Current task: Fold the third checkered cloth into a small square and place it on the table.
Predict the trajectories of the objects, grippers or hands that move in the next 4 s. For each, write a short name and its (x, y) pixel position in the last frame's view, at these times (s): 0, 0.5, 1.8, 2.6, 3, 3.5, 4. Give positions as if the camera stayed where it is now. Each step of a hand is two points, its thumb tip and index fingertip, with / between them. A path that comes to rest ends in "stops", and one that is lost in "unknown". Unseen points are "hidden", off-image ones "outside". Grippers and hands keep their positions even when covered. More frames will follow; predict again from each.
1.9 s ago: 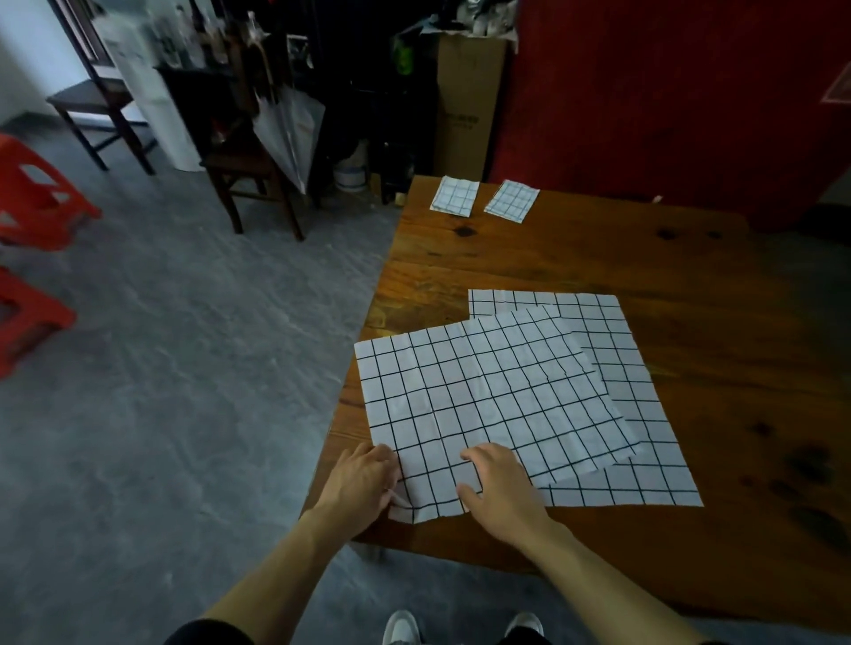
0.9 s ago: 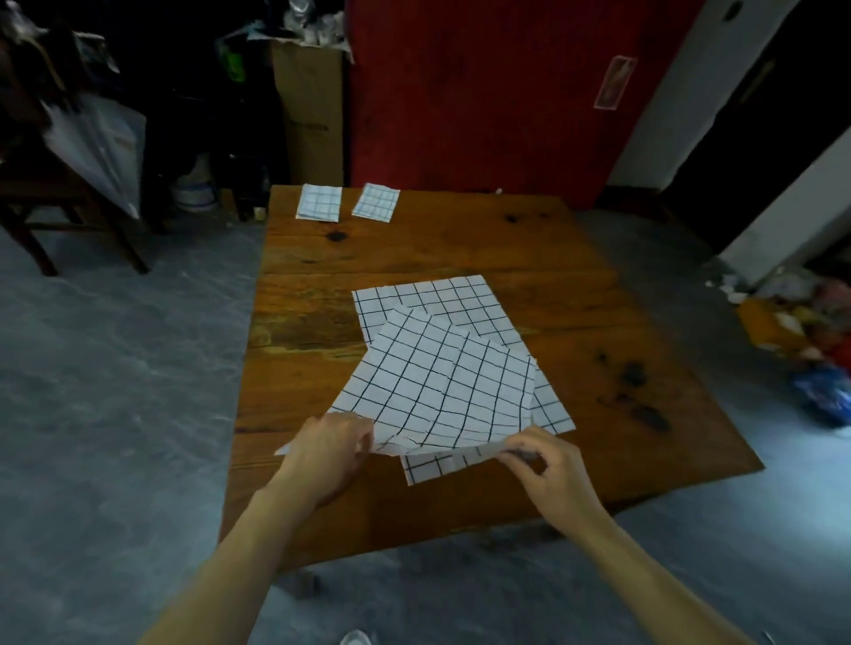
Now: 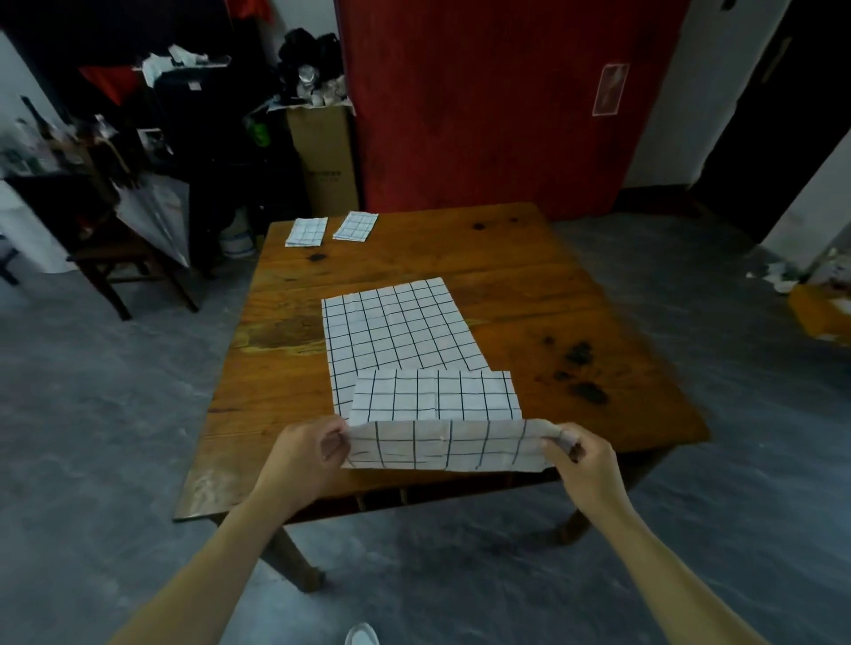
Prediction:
white checkered cloth: (441, 426) (449, 417) (433, 411) stops
left hand: (349, 447)/(351, 447) (371, 384)/(360, 365) (418, 443)/(427, 422) (420, 449)/(434, 431) (418, 445)/(434, 430) (421, 451)/(419, 436) (381, 465)/(375, 450)
right hand: (542, 443)/(547, 453) (540, 398)/(541, 397) (502, 425)/(503, 410) (527, 455)/(527, 450) (533, 438)/(535, 427) (434, 449)/(438, 431) (493, 456)/(491, 445)

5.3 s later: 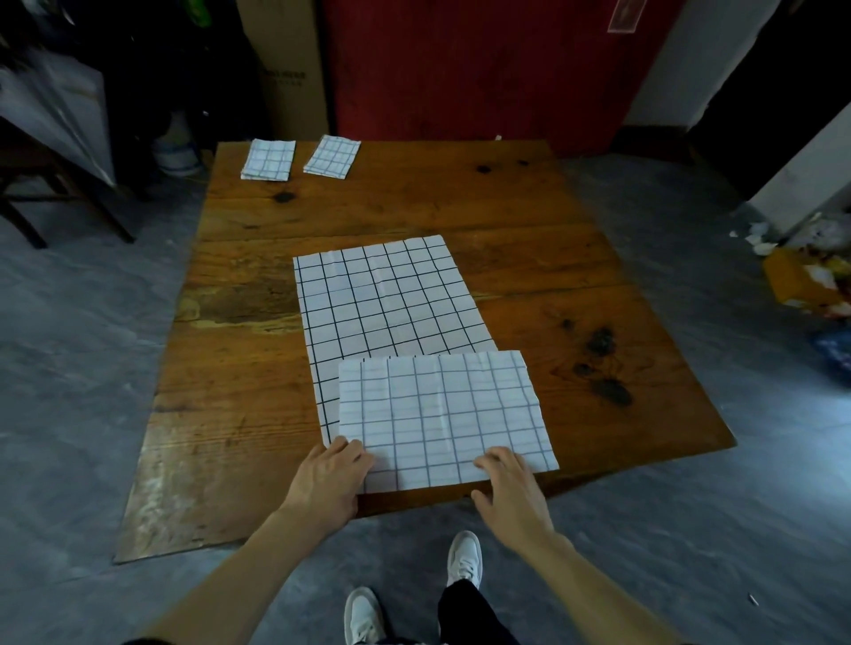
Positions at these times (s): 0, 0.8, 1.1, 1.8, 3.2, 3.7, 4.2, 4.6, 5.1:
white checkered cloth: (443, 418) (475, 408) (458, 404) (439, 402) (475, 360) (431, 322) (429, 343) (428, 350) (424, 355)
left hand: (354, 493)/(370, 471) (427, 432)/(426, 429) (433, 401)/(427, 389) (359, 392)/(356, 392) (401, 303)/(395, 284) (380, 274)/(376, 265) (364, 344)/(381, 331) (401, 339)/(396, 309) (408, 352)/(399, 314)
right hand: (471, 485)/(474, 454) (427, 457)/(434, 423) (471, 398)/(475, 409) (499, 388)/(498, 382) (538, 284)/(531, 262) (480, 266)/(478, 260) (489, 350)/(466, 334) (444, 331)/(439, 309) (435, 339)/(433, 312)

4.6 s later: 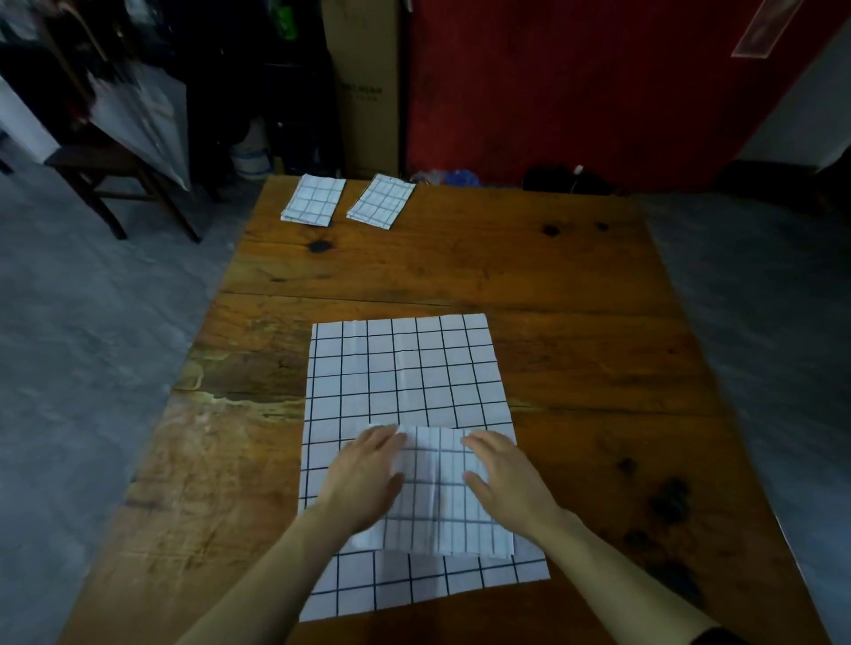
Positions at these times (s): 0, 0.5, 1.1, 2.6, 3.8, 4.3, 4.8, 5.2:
white checkered cloth: (436, 489) (435, 484) (434, 485) (424, 464) (417, 503) (419, 509) stops
left hand: (406, 468)/(408, 425) (417, 472)/(415, 421) (430, 479)/(437, 430) (412, 415)/(408, 404) (379, 461)/(384, 458) (400, 501)/(407, 449) (378, 501)/(370, 461) (377, 492)/(402, 449)
right hand: (461, 468)/(461, 431) (449, 468)/(456, 424) (441, 473)/(442, 430) (436, 416)/(439, 417) (467, 476)/(461, 472) (438, 502)/(436, 462) (467, 508)/(476, 462) (456, 495)/(456, 454)

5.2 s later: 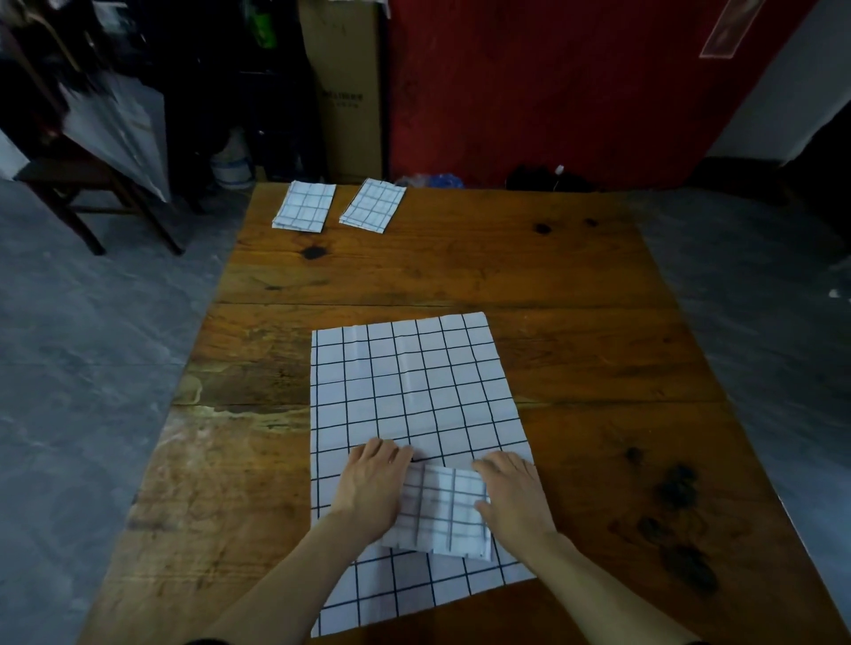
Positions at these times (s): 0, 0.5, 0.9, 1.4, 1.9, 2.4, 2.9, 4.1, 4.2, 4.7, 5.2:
white checkered cloth: (439, 509) (440, 505) (455, 436) (491, 475) outside outside outside outside outside (14, 76) (142, 47)
left hand: (391, 498)/(414, 452) (393, 468)/(402, 463) (414, 409)/(412, 410) (445, 443)/(435, 446) outside outside outside outside outside outside (139, 34)/(128, 29)
right hand: (471, 496)/(468, 454) (478, 475)/(482, 476) (500, 422)/(500, 426) (548, 461)/(549, 462) (454, 620)/(456, 628) outside outside outside outside (38, 55)/(35, 54) (161, 37)/(162, 37)

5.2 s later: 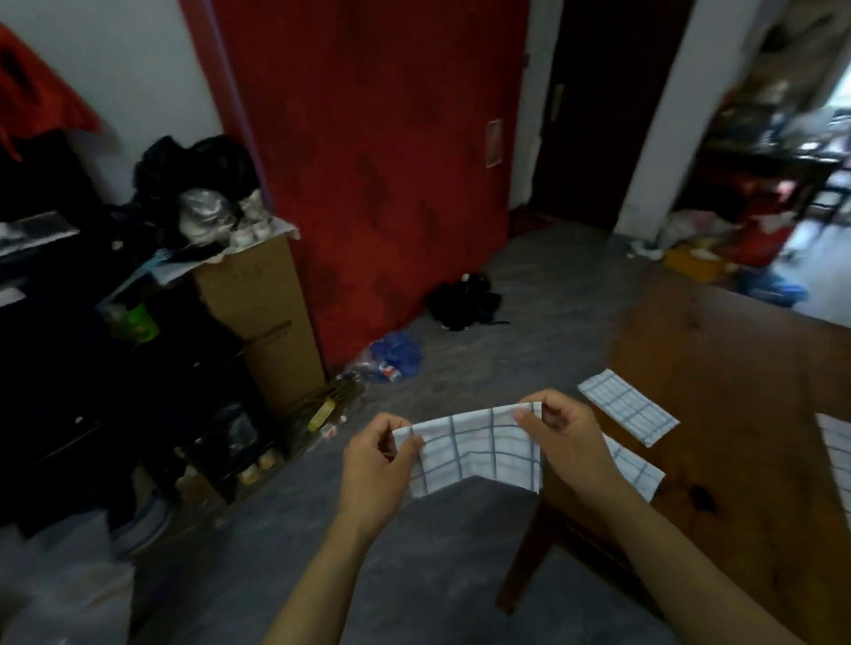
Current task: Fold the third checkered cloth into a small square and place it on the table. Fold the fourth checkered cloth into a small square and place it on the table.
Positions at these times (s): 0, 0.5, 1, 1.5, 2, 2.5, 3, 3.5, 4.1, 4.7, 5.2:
white checkered cloth: (473, 448) (497, 354) (542, 315) (609, 308) (650, 344) (650, 369) stops
left hand: (415, 435)/(413, 441) (453, 325)/(447, 326) (515, 280)/(513, 278) (588, 271)/(586, 269) (630, 305)/(634, 299) (650, 316)/(656, 315) (693, 304)/(717, 308) (617, 354)/(650, 368) (504, 472)/(538, 491) outside outside
right hand: (518, 413)/(517, 412) (538, 327)/(538, 329) (581, 301)/(582, 311) (646, 295)/(652, 292) (691, 337)/(700, 338) (696, 368)/(713, 374) (676, 346)/(697, 357) (583, 365)/(599, 380) (444, 488)/(456, 533) outside unknown

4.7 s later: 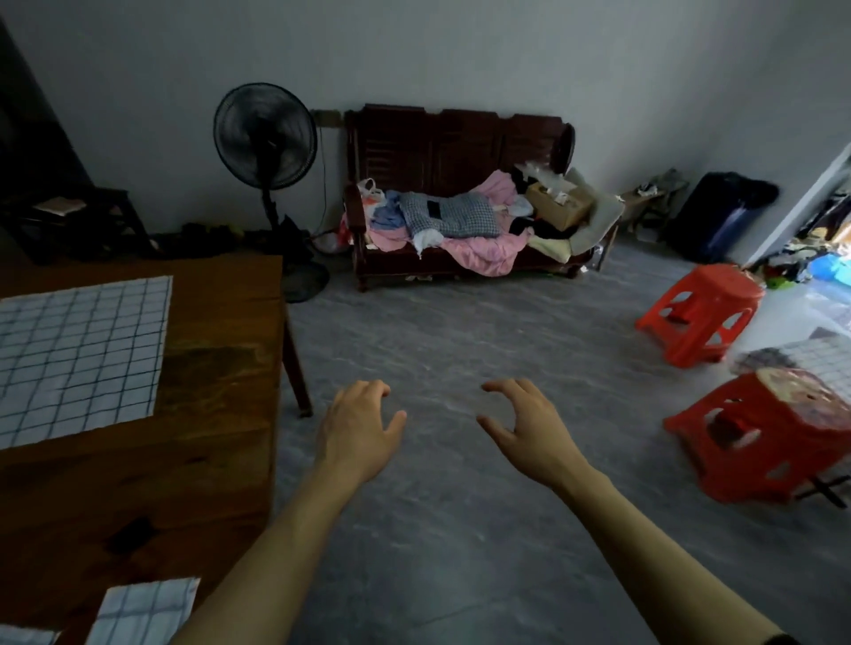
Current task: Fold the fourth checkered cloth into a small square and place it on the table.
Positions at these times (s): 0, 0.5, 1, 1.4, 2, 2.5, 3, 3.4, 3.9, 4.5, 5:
white checkered cloth: (77, 356) (77, 356) (77, 356) (77, 356) (77, 356) (77, 356) (77, 356) (75, 355) (121, 300) (161, 304) (187, 322)
left hand: (402, 408)/(385, 388) (377, 309)/(365, 302) (347, 244)/(333, 241) (276, 225)/(264, 224) (202, 240)/(185, 243) (166, 253)/(150, 257) (164, 278)/(131, 285) (145, 280)/(145, 276) (179, 250)/(179, 239) (216, 257)/(219, 246) (243, 298)/(245, 286)
right hand: (478, 415)/(483, 385) (424, 295)/(424, 281) (397, 238)/(392, 228) (317, 208)/(310, 201) (214, 217)/(198, 214) (180, 238)/(160, 240) (162, 244)/(144, 247) (166, 244)/(147, 245) (183, 250)/(165, 252) (211, 264)/(207, 268) (245, 271)/(252, 272)

